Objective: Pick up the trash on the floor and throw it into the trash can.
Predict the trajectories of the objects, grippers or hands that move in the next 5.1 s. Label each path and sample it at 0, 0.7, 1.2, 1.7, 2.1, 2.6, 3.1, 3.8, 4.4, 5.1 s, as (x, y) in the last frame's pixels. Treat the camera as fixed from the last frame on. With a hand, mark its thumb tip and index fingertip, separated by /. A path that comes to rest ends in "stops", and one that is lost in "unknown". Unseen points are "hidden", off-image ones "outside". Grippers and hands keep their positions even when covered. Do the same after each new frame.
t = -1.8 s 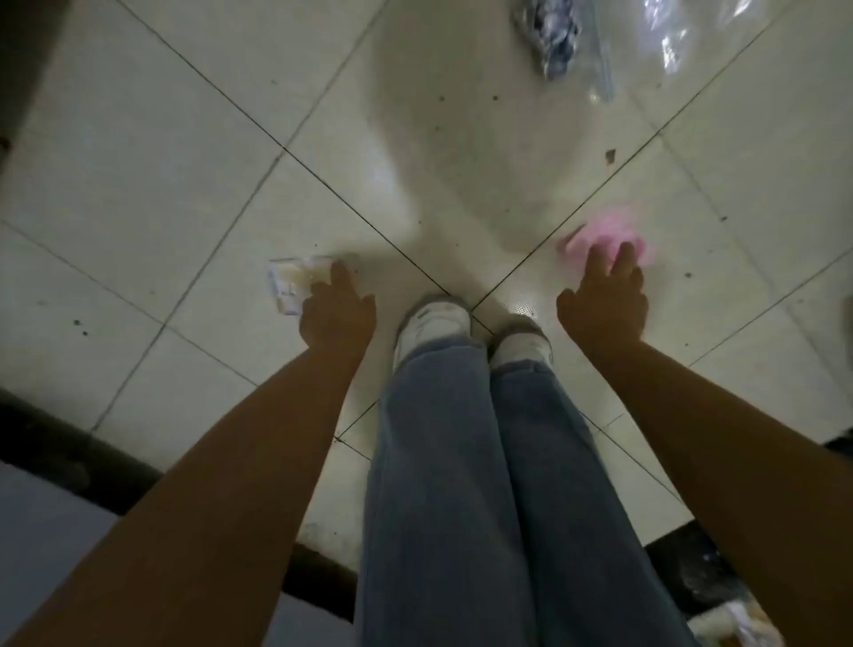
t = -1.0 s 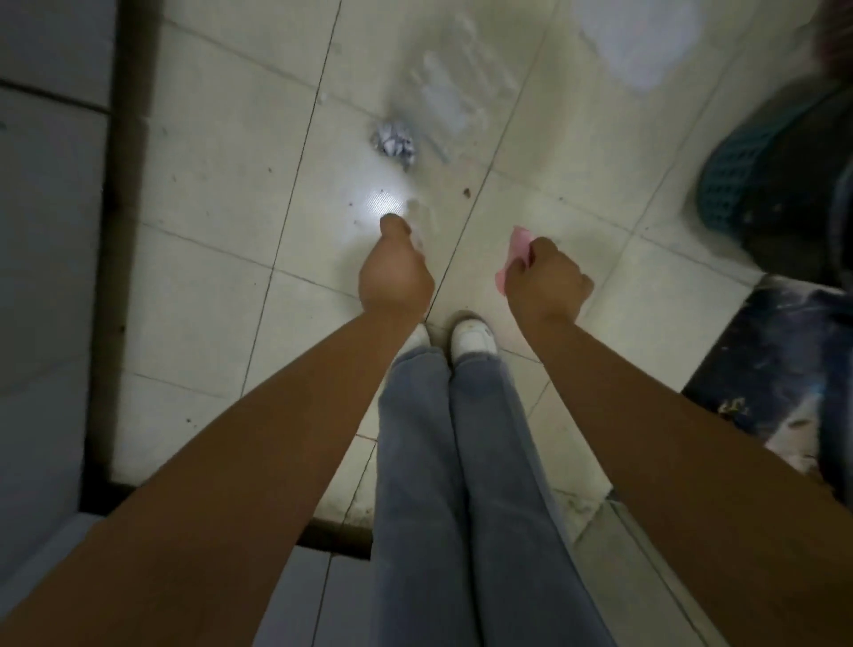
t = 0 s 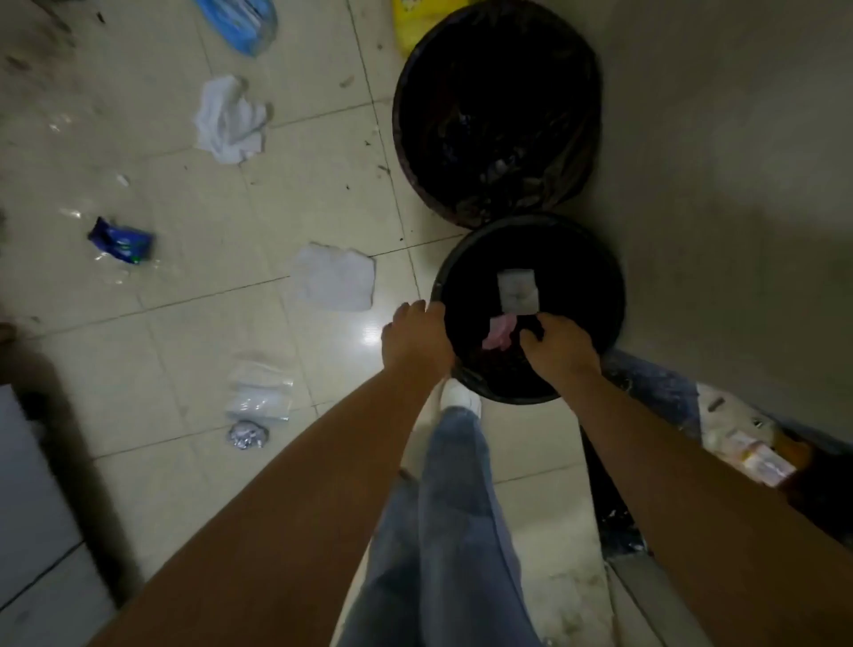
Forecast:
crumpled foil ball: (247, 435) (247, 435) (247, 435) (251, 434) (263, 410) (460, 304) (493, 276) stops
clear zip bag: (260, 392) (260, 392) (260, 392) (262, 398) (283, 427) (554, 339) (497, 307) stops
small dark blue wrapper: (121, 241) (121, 241) (121, 241) (121, 241) (121, 241) (121, 241) (121, 241) (121, 241) (111, 239) (145, 199)
flat white tissue: (335, 277) (335, 277) (335, 277) (335, 277) (335, 277) (335, 277) (335, 277) (335, 277) (333, 276) (215, 236)
left hand: (441, 334)/(435, 306) (98, 471)/(80, 423) (228, 454)/(234, 427) (225, 446)/(220, 428) (195, 466)/(179, 437) (477, 347)/(435, 331) (435, 308)/(430, 265) (18, 259)/(7, 220) (142, 252)/(137, 237) (91, 198)/(107, 202)
right hand: (524, 328)/(538, 322) (204, 411)/(221, 363) (255, 413)/(259, 379) (271, 422)/(275, 422) (272, 464)/(246, 501) (584, 387)/(571, 404) (525, 336)/(552, 309) (210, 267)/(241, 234) (292, 257)/(314, 254) (234, 243)/(243, 238)

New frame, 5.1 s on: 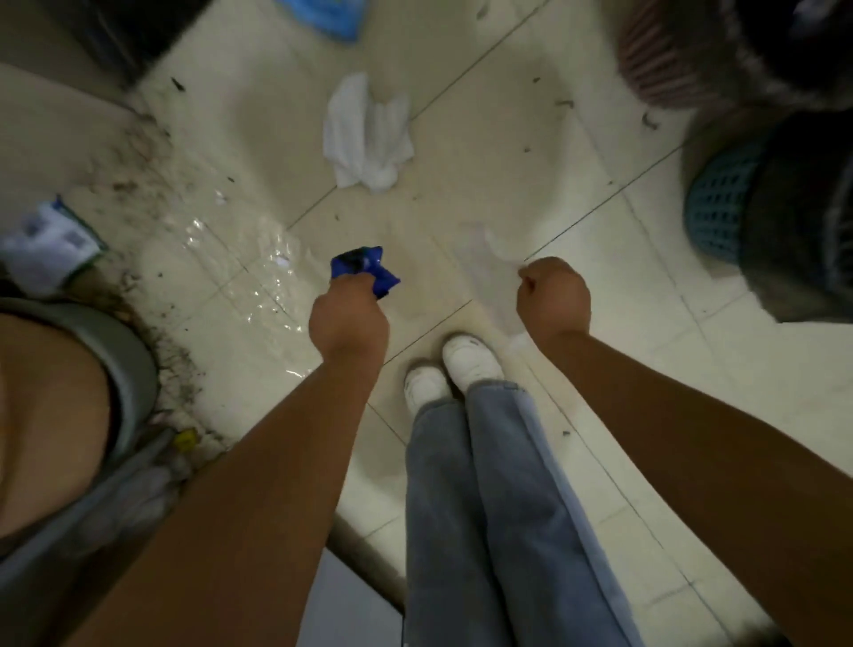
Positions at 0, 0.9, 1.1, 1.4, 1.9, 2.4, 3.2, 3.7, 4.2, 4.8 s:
small dark blue wrapper: (364, 269) outside outside outside hidden hidden hidden hidden hidden hidden
flat white tissue: (490, 277) outside outside outside outside outside outside outside outside hidden
crumpled white tissue: (367, 132) (367, 132) (367, 132) (367, 132) (367, 132) (359, 138) (373, 195) (413, 215) (516, 163) outside
large clear plastic film: (253, 267) (253, 267) (253, 267) (253, 267) (253, 267) (253, 267) (278, 289) (247, 280) (131, 131) outside
left hand: (355, 298)/(361, 294) outside outside (714, 198)/(658, 137) (261, 350)/(208, 339) (346, 288)/(317, 290) (349, 288)/(327, 286) (295, 301)/(300, 294) (300, 198)/(329, 175) outside
right hand: (534, 276)/(522, 264) outside outside outside (352, 178)/(336, 116) (369, 183)/(352, 154) (378, 201)/(371, 193) (412, 192)/(397, 180) (571, 89)/(536, 88) outside

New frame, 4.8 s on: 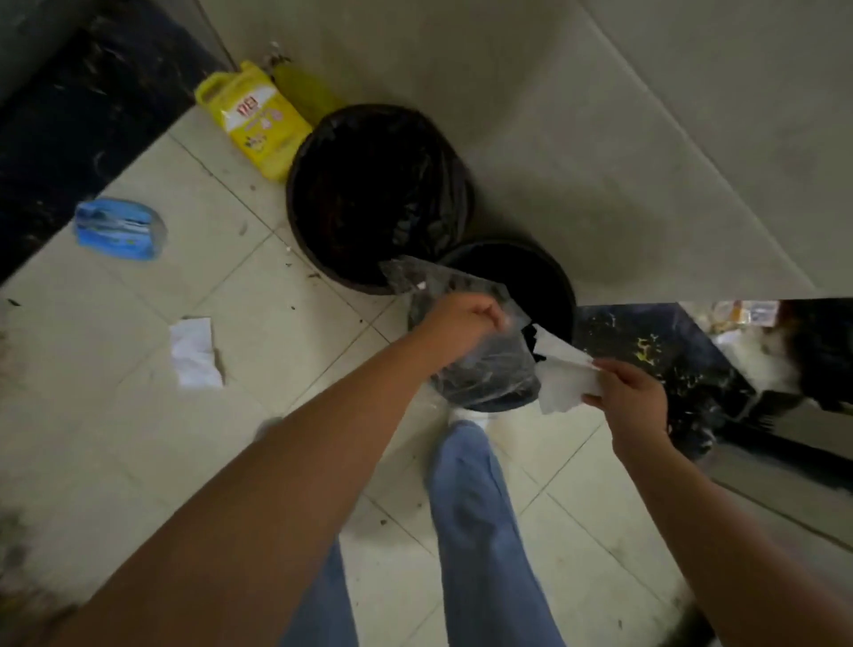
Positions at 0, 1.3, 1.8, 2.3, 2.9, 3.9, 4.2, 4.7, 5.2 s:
crumpled white tissue: (564, 374) (498, 299) (498, 299) (498, 299) (498, 299) (498, 299) (498, 299) (498, 299) hidden
folded white tissue: (195, 354) (195, 354) (195, 354) (195, 354) (193, 348) (402, 379) (506, 378) (505, 371) hidden
light blue plastic package: (119, 228) (119, 228) (119, 228) (119, 228) (116, 234) (299, 261) (424, 285) (496, 304) hidden
left hand: (482, 327)/(499, 343) (326, 362)/(321, 321) outside (11, 279)/(18, 251) (103, 259)/(109, 252) (234, 278)/(267, 271) (398, 302)/(417, 293) (480, 323)/(496, 314) outside
right hand: (602, 377)/(591, 366) (425, 321)/(427, 302) outside/(33, 210) (84, 333)/(109, 319) (183, 346)/(189, 349) (403, 385)/(409, 390) (517, 400)/(507, 399) (468, 407)/(461, 403) outside

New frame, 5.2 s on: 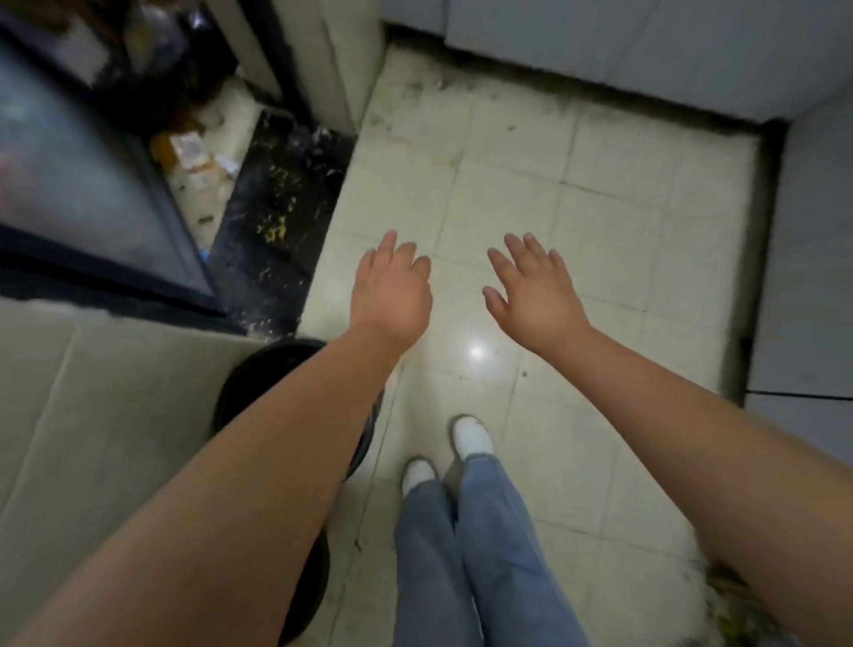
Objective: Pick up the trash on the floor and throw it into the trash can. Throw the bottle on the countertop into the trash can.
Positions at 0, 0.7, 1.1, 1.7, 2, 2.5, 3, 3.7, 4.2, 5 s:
bottle with white label and yellow V: hidden outside outside outside outside hidden hidden (204, 611) (279, 581) (279, 581)

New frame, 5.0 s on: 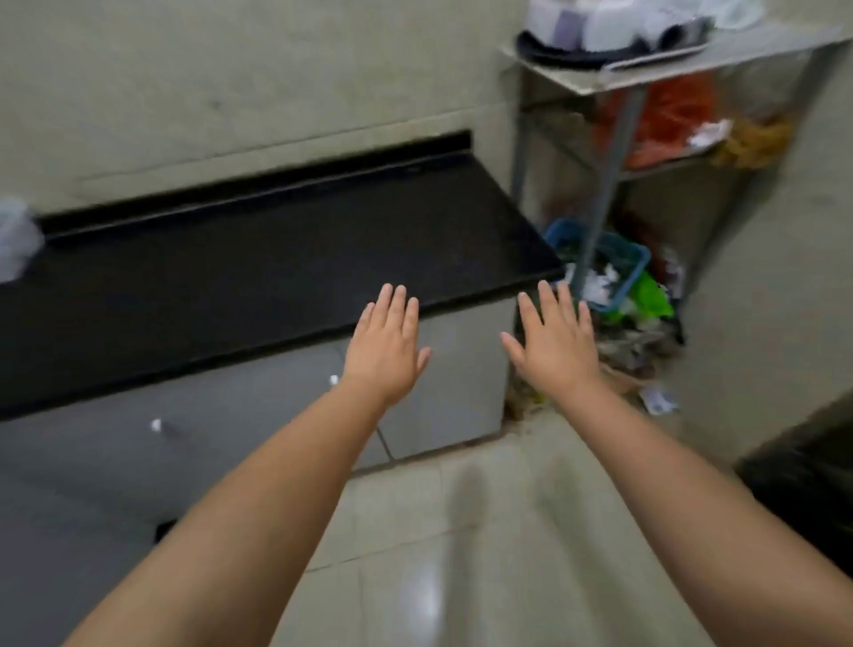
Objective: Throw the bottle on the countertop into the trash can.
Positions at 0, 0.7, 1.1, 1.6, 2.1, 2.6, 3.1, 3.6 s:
left hand: (429, 335)/(410, 283) outside outside outside outside (646, 640)/(693, 544) outside outside
right hand: (500, 329)/(522, 287) outside outside outside outside outside outside outside

